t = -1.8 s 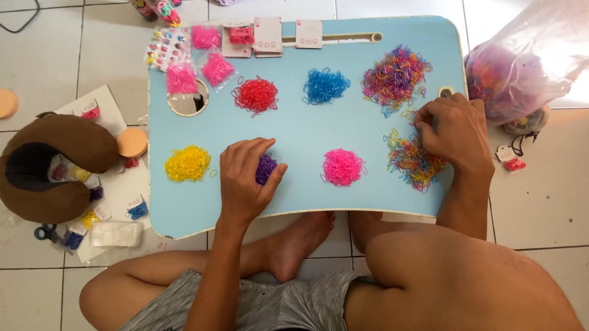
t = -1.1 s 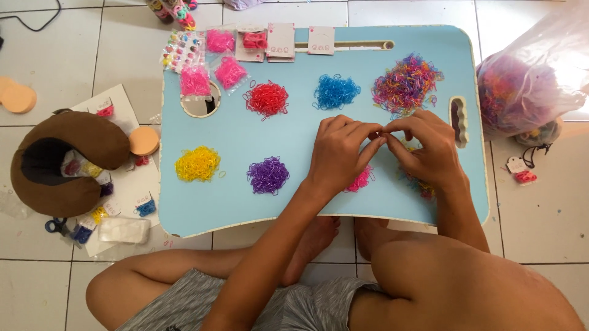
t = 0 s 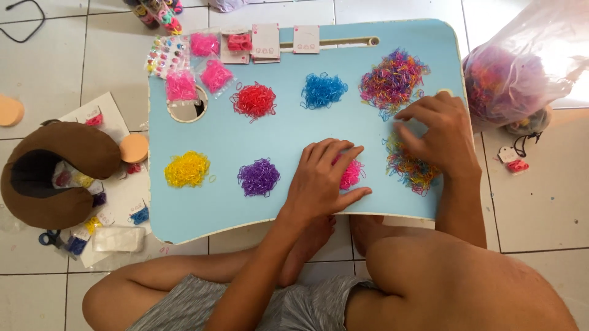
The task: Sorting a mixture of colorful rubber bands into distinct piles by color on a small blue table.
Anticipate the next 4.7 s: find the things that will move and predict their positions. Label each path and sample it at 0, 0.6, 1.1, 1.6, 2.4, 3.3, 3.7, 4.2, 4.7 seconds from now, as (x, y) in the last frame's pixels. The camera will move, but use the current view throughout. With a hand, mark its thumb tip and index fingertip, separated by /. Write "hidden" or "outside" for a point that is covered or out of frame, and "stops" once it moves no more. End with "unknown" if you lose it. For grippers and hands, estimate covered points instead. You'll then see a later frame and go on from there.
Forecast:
blue rubber band: hidden (379, 132) (355, 123) (334, 86) hidden hidden hidden hidden hidden
left hand: (368, 188)/(359, 148) (364, 173)/(359, 138) (350, 122)/(353, 119) (332, 91)/(330, 84) (358, 176)/(356, 165) stops
right hand: (401, 125)/(400, 118) (384, 129)/(380, 131) (376, 136)/(377, 127) (392, 116)/(392, 116) (414, 109)/(411, 109) (408, 147)/(409, 137) (415, 142)/(413, 133) (415, 118)/(411, 113) (402, 94)/(404, 91)

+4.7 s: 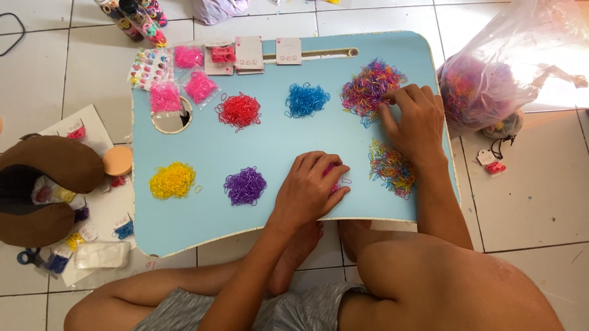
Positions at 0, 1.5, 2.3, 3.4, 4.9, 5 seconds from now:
pink rubber band: hidden (378, 107) (378, 103) (382, 94) (320, 165) (321, 170)
left hand: (345, 185)/(344, 170) (346, 167)/(345, 149) (375, 101)/(373, 104) (377, 90)/(376, 99) (317, 168)/(318, 166) (320, 172)/(318, 171)

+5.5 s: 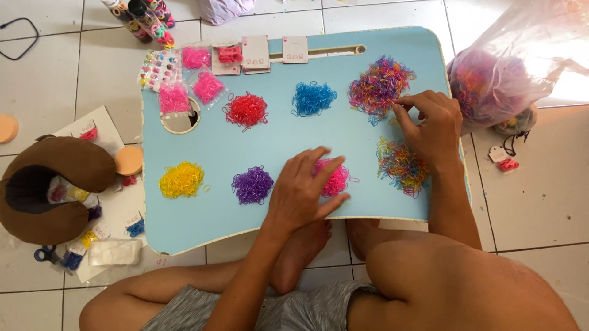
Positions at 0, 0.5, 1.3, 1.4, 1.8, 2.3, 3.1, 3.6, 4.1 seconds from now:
purple rubber band: hidden hidden hidden hidden (365, 110) (331, 151) (242, 181) hidden hidden
left hand: (346, 188)/(343, 156) (358, 182)/(349, 159) (356, 185)/(348, 165) (356, 186)/(348, 164) (355, 186)/(347, 164) (309, 156)/(315, 137) (241, 185)/(239, 181) (251, 186)/(250, 184) (261, 188)/(255, 176)
right hand: (398, 101)/(397, 102) (408, 100)/(406, 100) (361, 113)/(367, 111) (364, 111)/(368, 110) (369, 108)/(371, 107) (336, 144)/(340, 146) (401, 103)/(400, 101) (386, 126)/(388, 124) (381, 115)/(380, 119)

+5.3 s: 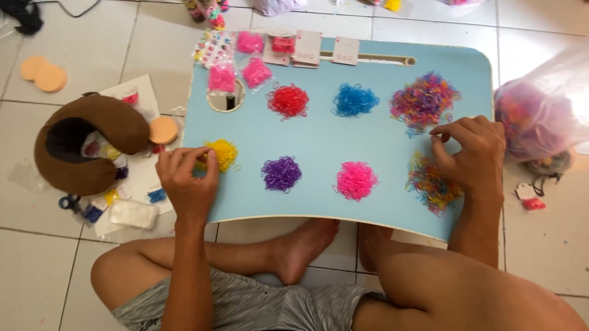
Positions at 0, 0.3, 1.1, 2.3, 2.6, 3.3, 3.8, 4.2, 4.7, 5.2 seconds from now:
red rubber band: hidden hidden hidden hidden hidden (430, 188) (424, 183) (294, 94) hidden hidden
left hand: (211, 154)/(210, 152) (217, 152)/(215, 150) (217, 152)/(207, 141) (229, 148)/(218, 140) (224, 151)/(217, 141) (249, 155)/(241, 146) (419, 182)/(422, 180) (291, 98)/(291, 92) (390, 189)/(385, 151) (387, 194)/(388, 155)
right hand: (439, 136)/(435, 134) (448, 143)/(441, 137) (435, 139)/(441, 140) (442, 158)/(437, 153) (439, 182)/(437, 176) (428, 194)/(434, 196) (424, 183)/(425, 185) (437, 162)/(441, 152) (432, 147)/(433, 143) (421, 135)/(425, 137)

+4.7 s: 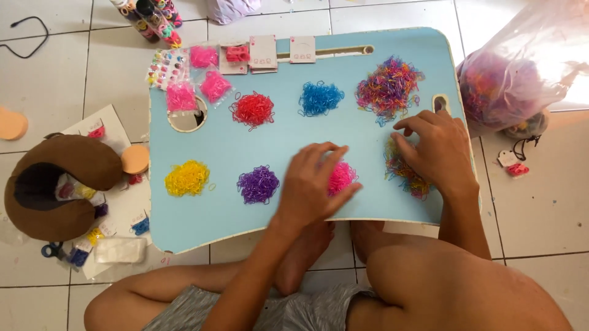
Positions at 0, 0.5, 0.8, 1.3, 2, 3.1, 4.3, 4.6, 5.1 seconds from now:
left hand: (359, 184)/(347, 145) (360, 188)/(354, 149) (358, 188)/(353, 150) (354, 187)/(350, 150) (358, 187)/(350, 148) (378, 147)/(375, 144) (350, 168)/(340, 142) (317, 154)/(326, 134) (354, 197)/(352, 161)
right hand: (397, 133)/(397, 129) (385, 122)/(391, 123) (385, 122)/(390, 120) (385, 156)/(387, 149) (373, 161)/(378, 151) (383, 139)/(383, 140) (446, 163)/(456, 141) (421, 167)/(436, 139) (406, 156)/(407, 135)

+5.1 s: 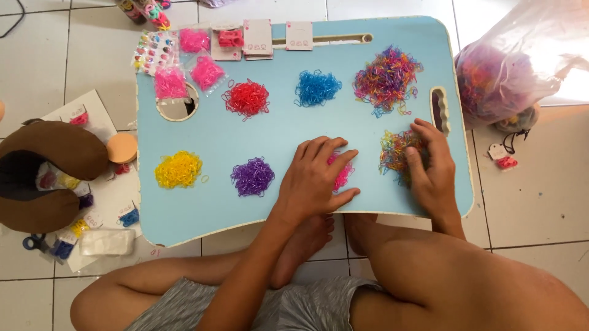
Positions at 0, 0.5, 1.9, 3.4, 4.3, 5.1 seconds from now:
right hand: (410, 147)/(411, 126) (419, 163)/(413, 158) (394, 128)/(396, 128) (408, 120)/(403, 111) (438, 105)/(429, 98) (418, 109)/(416, 101)

